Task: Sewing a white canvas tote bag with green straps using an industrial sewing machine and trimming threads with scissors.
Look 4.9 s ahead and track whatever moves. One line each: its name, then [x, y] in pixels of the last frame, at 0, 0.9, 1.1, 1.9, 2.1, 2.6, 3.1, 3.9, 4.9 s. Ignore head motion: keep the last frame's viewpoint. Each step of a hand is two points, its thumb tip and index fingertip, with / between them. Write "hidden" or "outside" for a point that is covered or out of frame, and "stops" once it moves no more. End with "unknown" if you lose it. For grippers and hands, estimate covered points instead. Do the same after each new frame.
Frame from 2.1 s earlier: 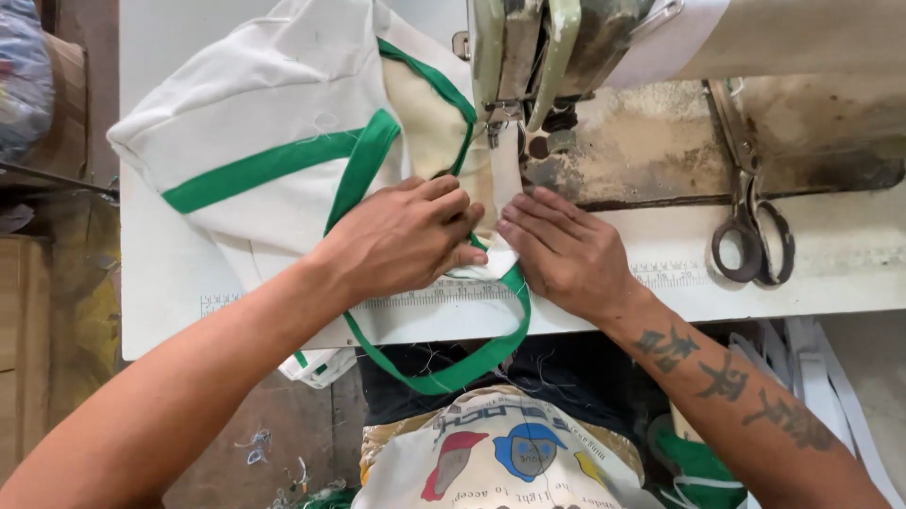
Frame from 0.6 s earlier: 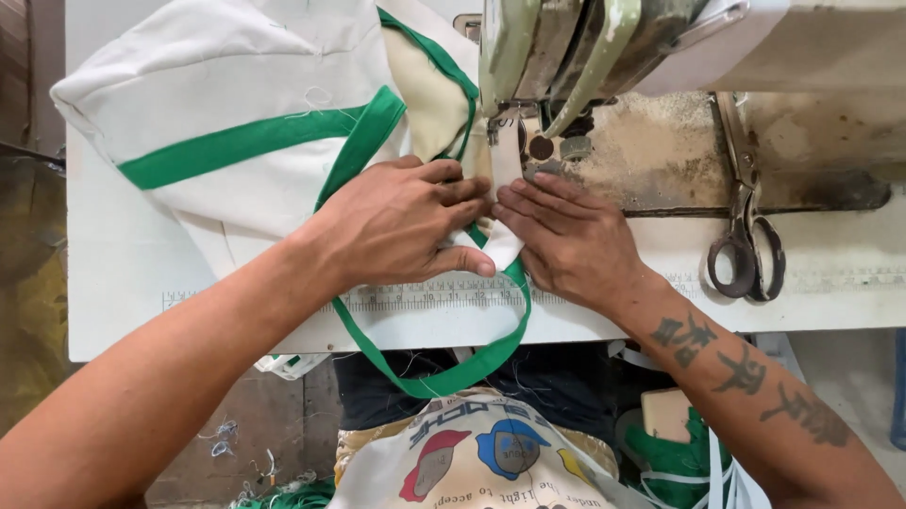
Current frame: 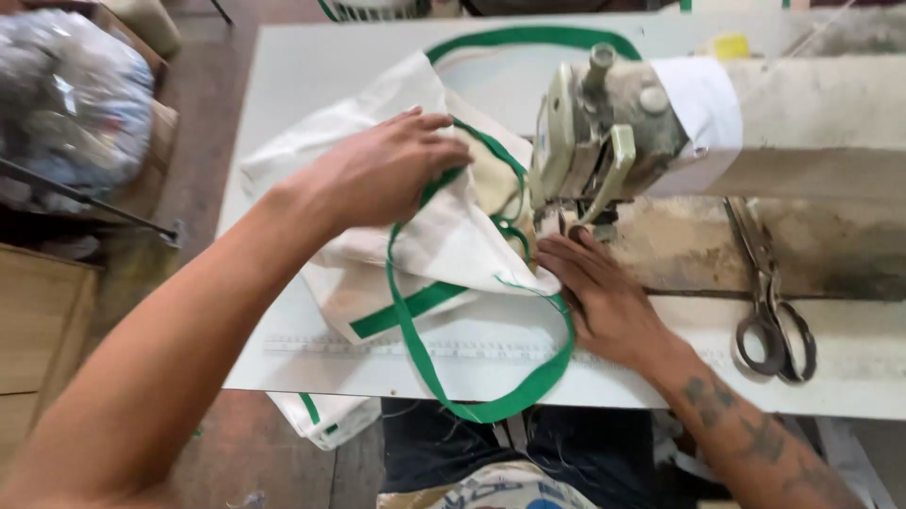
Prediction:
white canvas tote bag with green straps: [403, 212] [426, 324] [443, 333] [396, 287] [391, 286] [389, 275] [391, 256] [403, 282] [416, 262]
left hand: [440, 181]/[478, 154] outside/[542, 422] [356, 407]/[366, 287] [527, 323]/[538, 274] [530, 323]/[533, 275] [519, 320]/[539, 282] [519, 290]/[542, 254] [521, 390]/[530, 397] [515, 288]/[530, 276]
right hand: [566, 288]/[544, 247] [564, 359]/[537, 332] [577, 343]/[539, 329] [546, 365]/[529, 351] [555, 315]/[543, 281] [530, 308]/[546, 251] [528, 282]/[546, 224] [549, 352]/[536, 313] [554, 305]/[541, 299]

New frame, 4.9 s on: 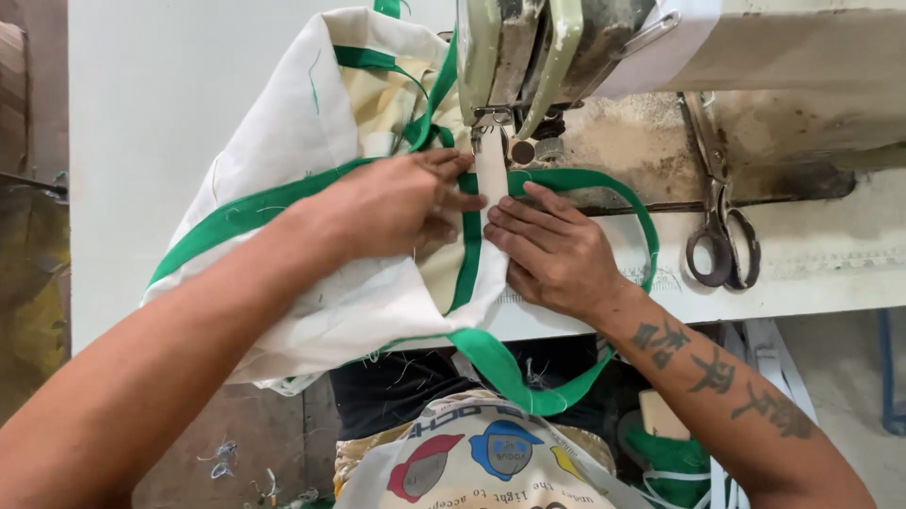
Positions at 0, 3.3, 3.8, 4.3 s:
white canvas tote bag with green straps: [333, 205] [252, 345] [282, 355] [318, 348]
left hand: [455, 224]/[472, 209] [363, 277]/[345, 194] [390, 248]/[384, 240] [372, 233]/[374, 239]
right hand: [498, 242]/[483, 235] [583, 283]/[560, 252] [435, 227]/[420, 242] [448, 239]/[433, 251]

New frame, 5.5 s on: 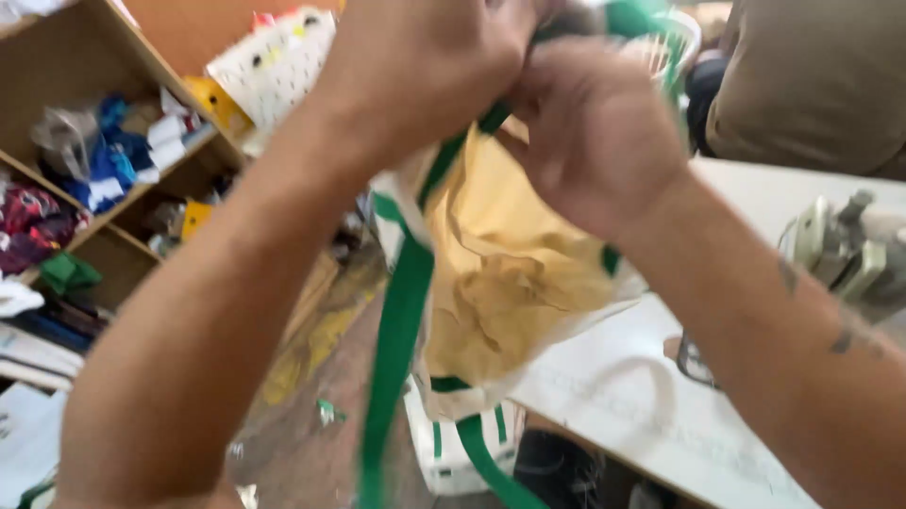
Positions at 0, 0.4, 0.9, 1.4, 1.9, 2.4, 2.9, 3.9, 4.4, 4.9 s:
white canvas tote bag with green straps: [503, 254] [534, 228] [572, 229] [598, 248] [618, 250] [490, 211] [544, 300] [550, 285] [504, 295] [573, 438]
left hand: outside/[499, 17] [535, 29]/outside [522, 54]/[510, 38] outside [558, 17]/outside outside unknown
right hand: [527, 89]/[524, 68] [566, 78]/[547, 66] [610, 7]/outside [539, 43]/[532, 80] [574, 64]/[583, 96] [566, 339]/[579, 363] [589, 363]/[588, 376] [578, 341]/[581, 338] [660, 262]/[670, 253] [579, 329]/[593, 321]

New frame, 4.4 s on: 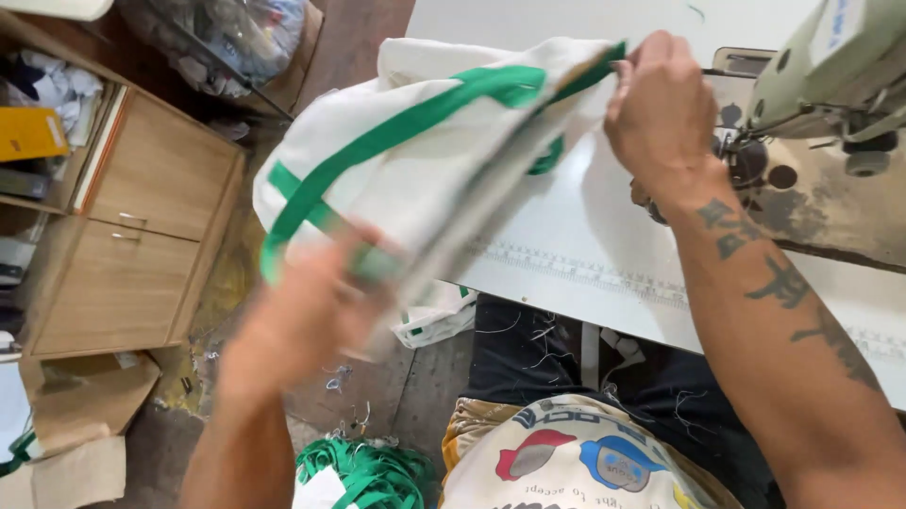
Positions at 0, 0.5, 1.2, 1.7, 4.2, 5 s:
white canvas tote bag with green straps: [425, 170] [535, 316] [406, 214] [177, 398] hidden hidden
left hand: [376, 320]/[392, 269] [427, 304]/[388, 229] [184, 200]/[177, 122] [142, 409]/[127, 411] [511, 194]/[468, 150] [493, 189]/[441, 145]
right hand: [629, 76]/[642, 60] [531, 191]/[546, 176] [494, 108]/[480, 56] [483, 144]/[495, 117] unknown

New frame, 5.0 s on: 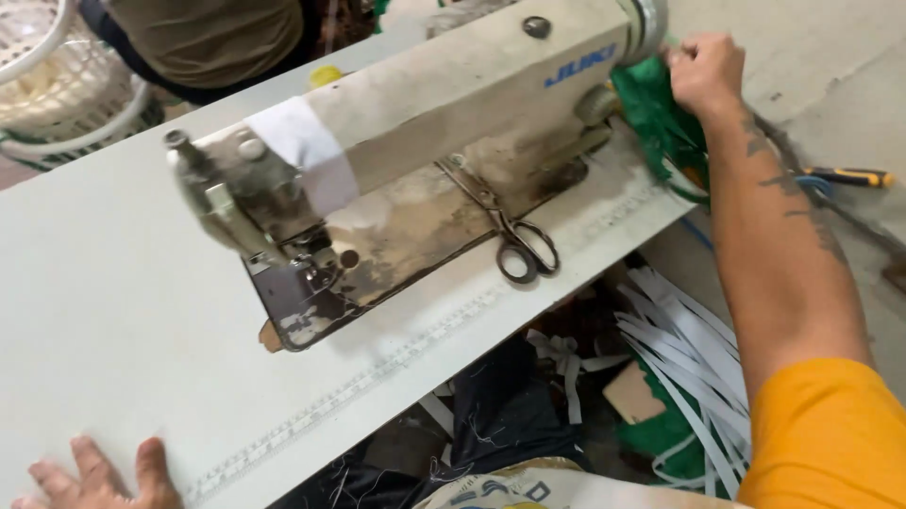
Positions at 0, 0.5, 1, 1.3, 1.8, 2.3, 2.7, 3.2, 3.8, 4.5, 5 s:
green zipper strip: [665, 113] [516, 250] [308, 407] [204, 508] [332, 380] [347, 384] [344, 409] [331, 402] [338, 409] [351, 394] [352, 389]
left hand: [155, 433]/[77, 437] [367, 367]/[350, 298] [258, 366]/[269, 382] [149, 433]/[195, 419] [324, 367]/[309, 349] [342, 396]/[313, 372] [377, 452]/[342, 405] [337, 401]/[312, 360] [355, 411]/[324, 368] [361, 391]/[330, 355] [359, 381]/[328, 340]
right hand: [658, 42]/[689, 69] [534, 258]/[543, 254] [311, 356]/[288, 327] [242, 464]/[242, 458] [319, 313]/[311, 311] [324, 327]/[322, 321] [309, 295]/[337, 275] [363, 258]/[390, 258] [395, 229]/[406, 215] [338, 322]/[336, 321] [358, 308]/[341, 322]

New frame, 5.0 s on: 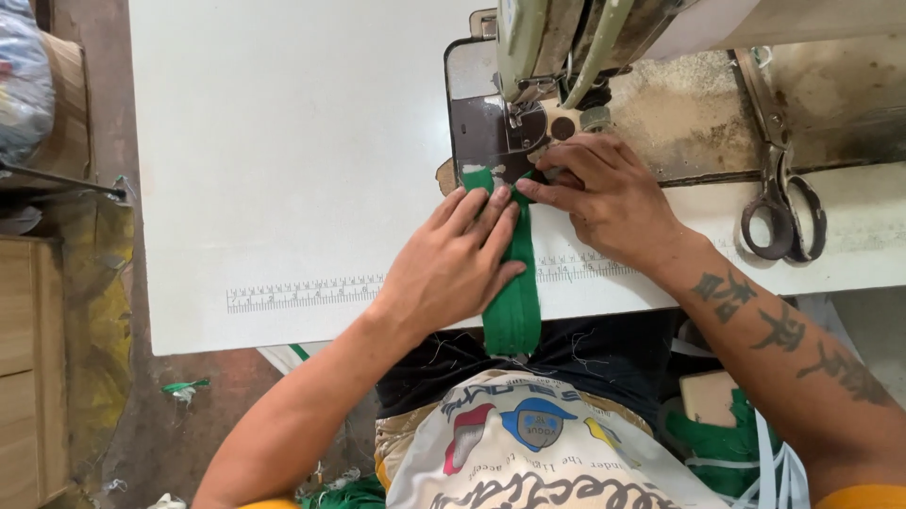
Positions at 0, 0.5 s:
right hand: [555, 184]/[528, 190] [582, 178]/[538, 175]

